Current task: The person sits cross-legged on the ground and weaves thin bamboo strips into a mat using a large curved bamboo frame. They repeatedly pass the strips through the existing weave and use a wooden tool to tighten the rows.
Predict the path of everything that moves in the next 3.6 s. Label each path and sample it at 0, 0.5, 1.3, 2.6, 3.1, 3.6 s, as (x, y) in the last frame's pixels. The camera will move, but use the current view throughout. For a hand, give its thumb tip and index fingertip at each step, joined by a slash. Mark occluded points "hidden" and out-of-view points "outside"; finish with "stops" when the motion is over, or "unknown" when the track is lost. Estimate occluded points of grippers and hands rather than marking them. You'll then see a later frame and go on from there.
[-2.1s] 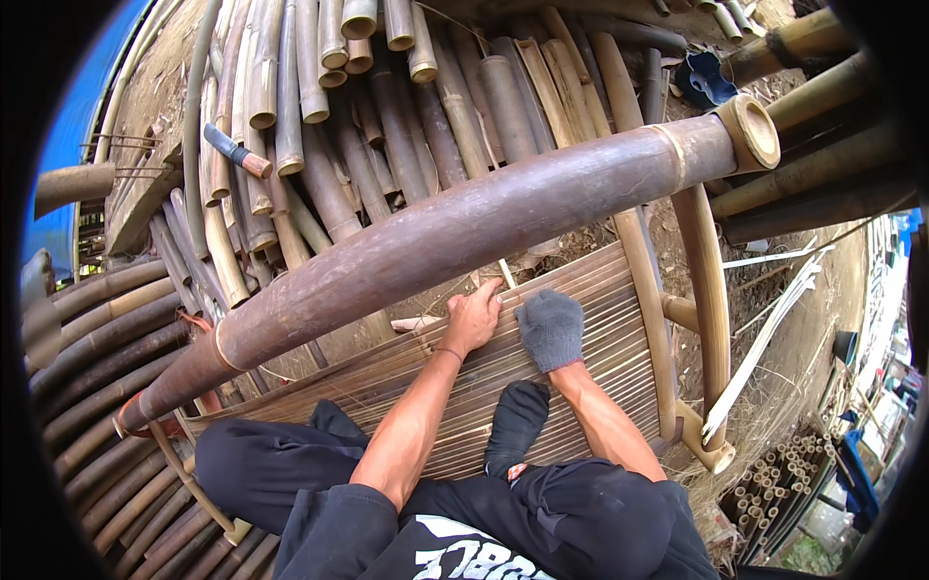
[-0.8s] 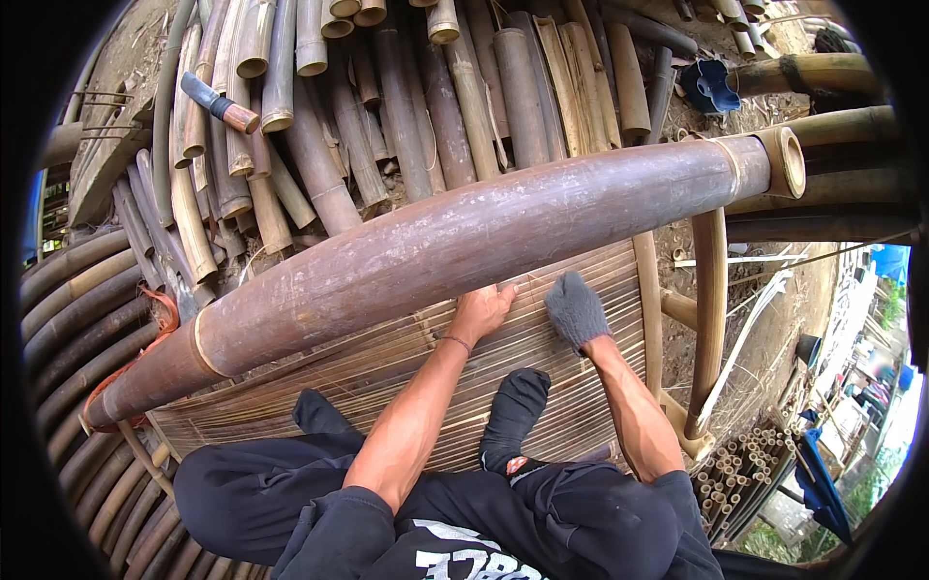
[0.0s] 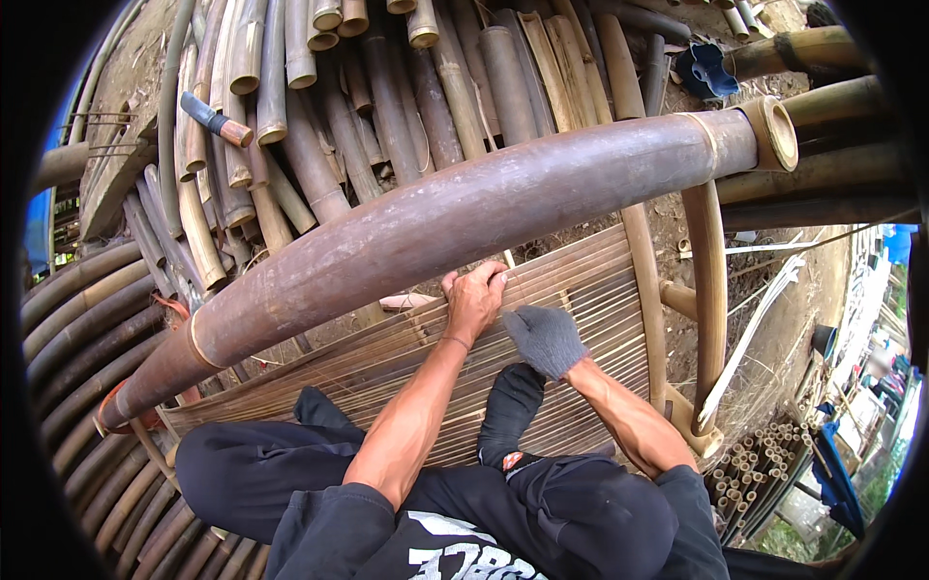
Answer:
left hand: (505, 274)/(503, 271) (495, 274)/(483, 246) (337, 380)/(337, 373) (299, 338)/(303, 335) (296, 358)/(305, 351) (321, 348)/(324, 348)
right hand: (524, 315)/(529, 325) (628, 318)/(619, 316) (465, 384)/(470, 349) (317, 342)/(315, 327) (445, 463)/(443, 476) (486, 459)/(509, 441)

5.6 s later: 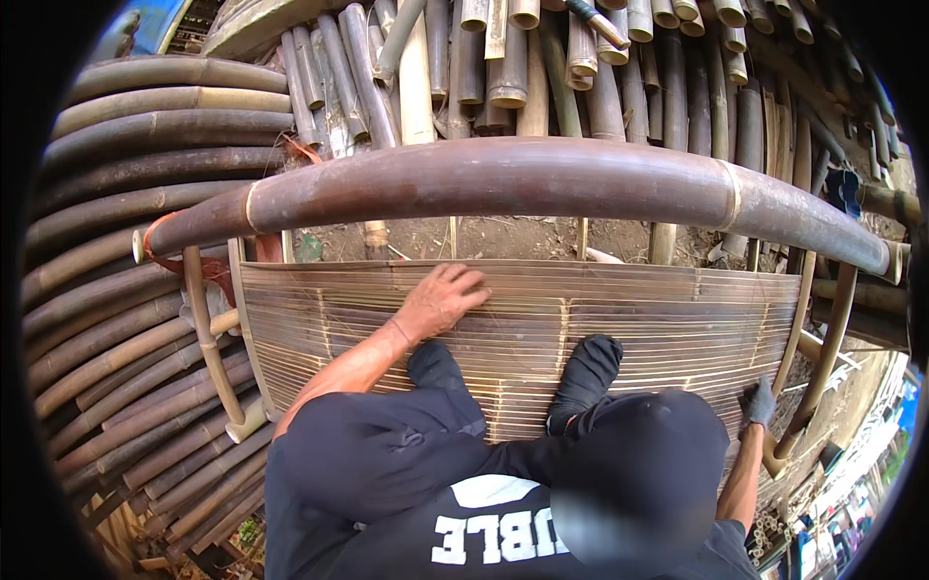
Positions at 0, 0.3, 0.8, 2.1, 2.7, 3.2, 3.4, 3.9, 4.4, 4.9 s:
left hand: (468, 300)/(485, 293) (479, 323)/(479, 315) (479, 266)/(476, 256) (446, 256)/(454, 239) (462, 257)/(460, 263) (464, 260)/(466, 258) (462, 256)/(462, 265) (464, 258)/(464, 270) (379, 261)/(381, 250) (263, 307)/(263, 291)
right hand: (761, 373)/(753, 376) (651, 351)/(680, 324) (550, 315)/(555, 315) (598, 426)/(601, 434) (489, 287)/(504, 279) (479, 278)/(490, 285) (468, 246)/(471, 258) (461, 300)/(481, 316) (686, 323)/(691, 321) (437, 314)/(437, 287)

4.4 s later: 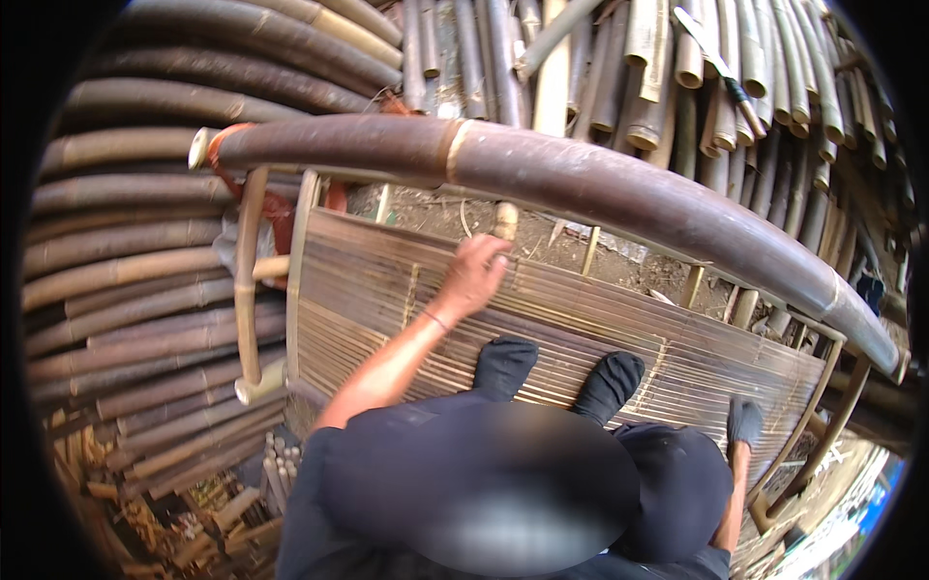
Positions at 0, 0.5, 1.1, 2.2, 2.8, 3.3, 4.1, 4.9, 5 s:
left hand: (501, 260)/(503, 250) (355, 271)/(359, 253) (392, 269)/(399, 263) (403, 222)/(414, 216) (364, 234)/(370, 242) (376, 214)/(382, 208) (390, 227)/(392, 229) (390, 226)/(400, 225) (390, 225)/(401, 225)
right hand: (738, 386)/(741, 385) (558, 332)/(559, 304) (587, 307)/(605, 293) (422, 225)/(431, 231) (376, 243)/(381, 238) (665, 566)/(666, 570) (400, 242)/(420, 240) (388, 249)/(403, 259) (383, 250)/(396, 260)

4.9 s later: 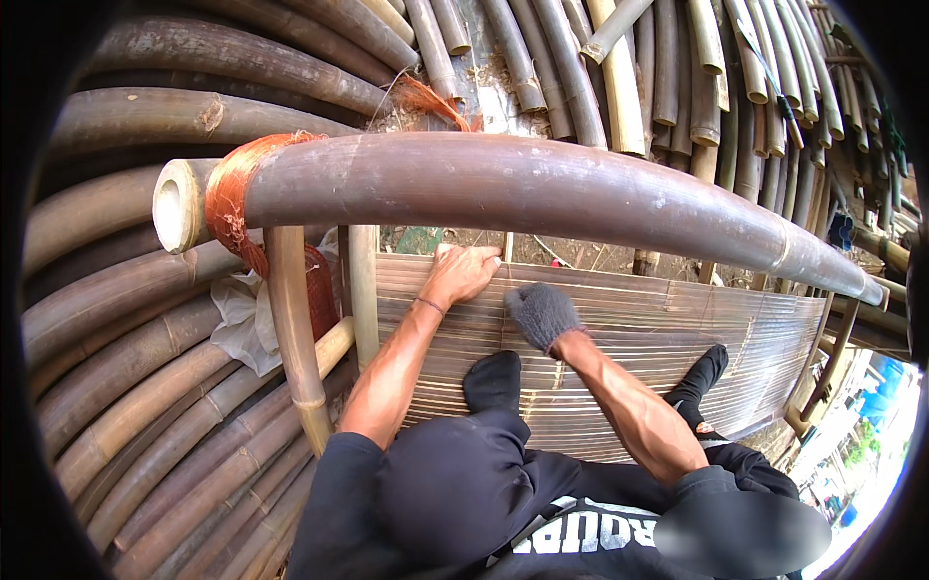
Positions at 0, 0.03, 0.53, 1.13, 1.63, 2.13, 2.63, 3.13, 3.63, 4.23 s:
long thin bamboo strip: hidden hidden hidden hidden (825, 400) (825, 400) (825, 408) (829, 435) (832, 441) (823, 442)
long thin bamboo strip: hidden hidden hidden hidden (826, 397) (826, 397) (825, 405) (830, 432) (833, 438) (825, 436)
left hand: (497, 259)/(494, 252) (497, 258)/(495, 252) (496, 255)/(476, 266) (571, 292)/(553, 270) (831, 381)/(817, 379) (823, 385)/(806, 376) (817, 377)/(810, 383) (816, 411)/(807, 417) (812, 428)/(800, 437) (785, 439)/(778, 438)
right hand: (509, 290)/(520, 295) (503, 292)/(513, 298) (601, 294)/(602, 297) (650, 499)/(646, 499) (756, 407)/(757, 424) (751, 410)/(744, 425) (748, 407)/(740, 423) (759, 418)/(748, 432) (811, 416)/(808, 413) (795, 426)/(782, 423)

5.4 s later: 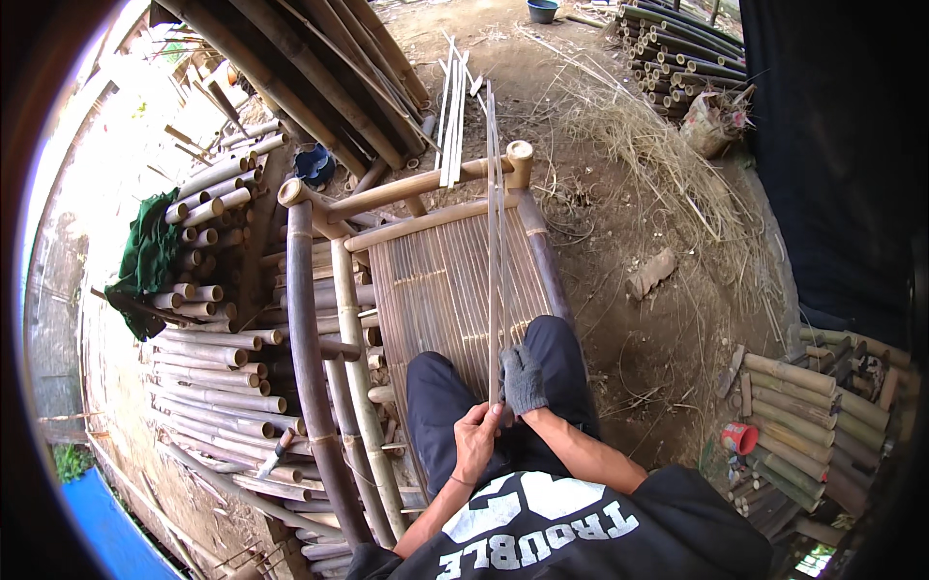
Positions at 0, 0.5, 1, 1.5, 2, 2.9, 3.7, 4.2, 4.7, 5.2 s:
long thin bamboo strip: (501, 246) (496, 261) (492, 276) (489, 279) (488, 282) (449, 303) (456, 303) (456, 279) (471, 279) (466, 278)
long thin bamboo strip: (492, 246) (490, 261) (488, 276) (484, 279) (484, 283) (441, 304) (450, 301) (450, 280) (462, 279) (465, 280)
left hand: (500, 406)/(504, 407) (497, 410)/(503, 421) (496, 408)/(503, 416) (491, 409)/(498, 416) (490, 408)/(495, 417) (424, 521)/(428, 532) (432, 542)/(435, 537) (452, 449)/(448, 469) (455, 476)/(446, 498) (467, 481)/(451, 474)
right hand: (508, 352)/(503, 357) (502, 368)/(501, 374) (498, 365)/(498, 365) (496, 363)/(493, 370) (495, 363)/(493, 371) (447, 328)/(442, 333) (442, 342)/(438, 364) (446, 378)/(434, 389) (475, 334)/(472, 339) (474, 329)/(465, 333)

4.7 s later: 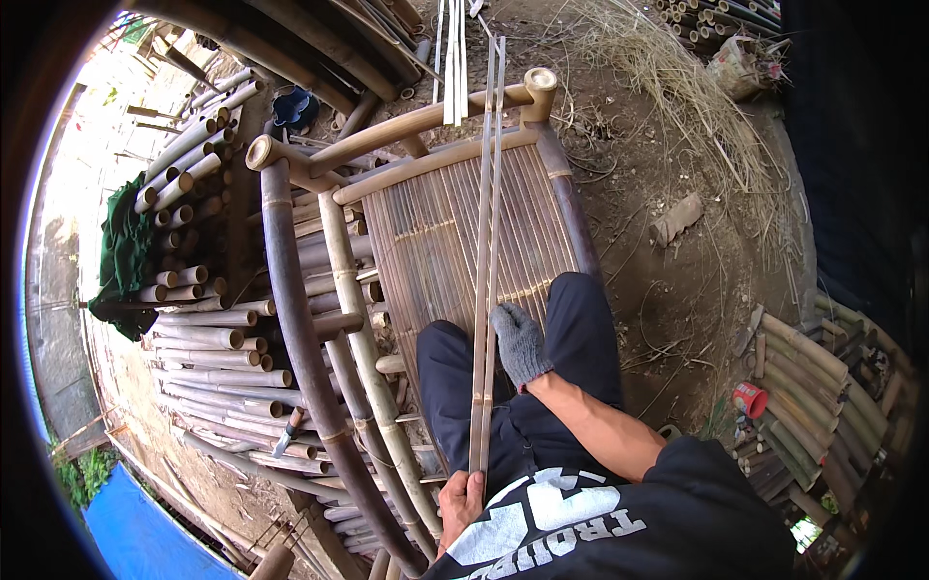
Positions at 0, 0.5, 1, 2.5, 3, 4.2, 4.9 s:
long thin bamboo strip: (493, 254) (488, 253) (502, 240) (527, 208) (529, 182) (341, 461) (445, 493)
long thin bamboo strip: (482, 254) (485, 252) (469, 232) (494, 41) (492, 60) hidden hidden
left hand: (478, 471)/(470, 491) (491, 474)/(474, 464) (470, 455)/(457, 431) (490, 149)/(499, 157) (486, 134)/(497, 143) (440, 551)/(429, 551) (473, 542)/(463, 544)
right hand: (496, 310)/(492, 312) (495, 305)/(484, 310) (497, 294)/(491, 294) (509, 301)/(502, 312) (513, 292)/(506, 300) (226, 309)/(233, 311) (360, 317)/(352, 313)

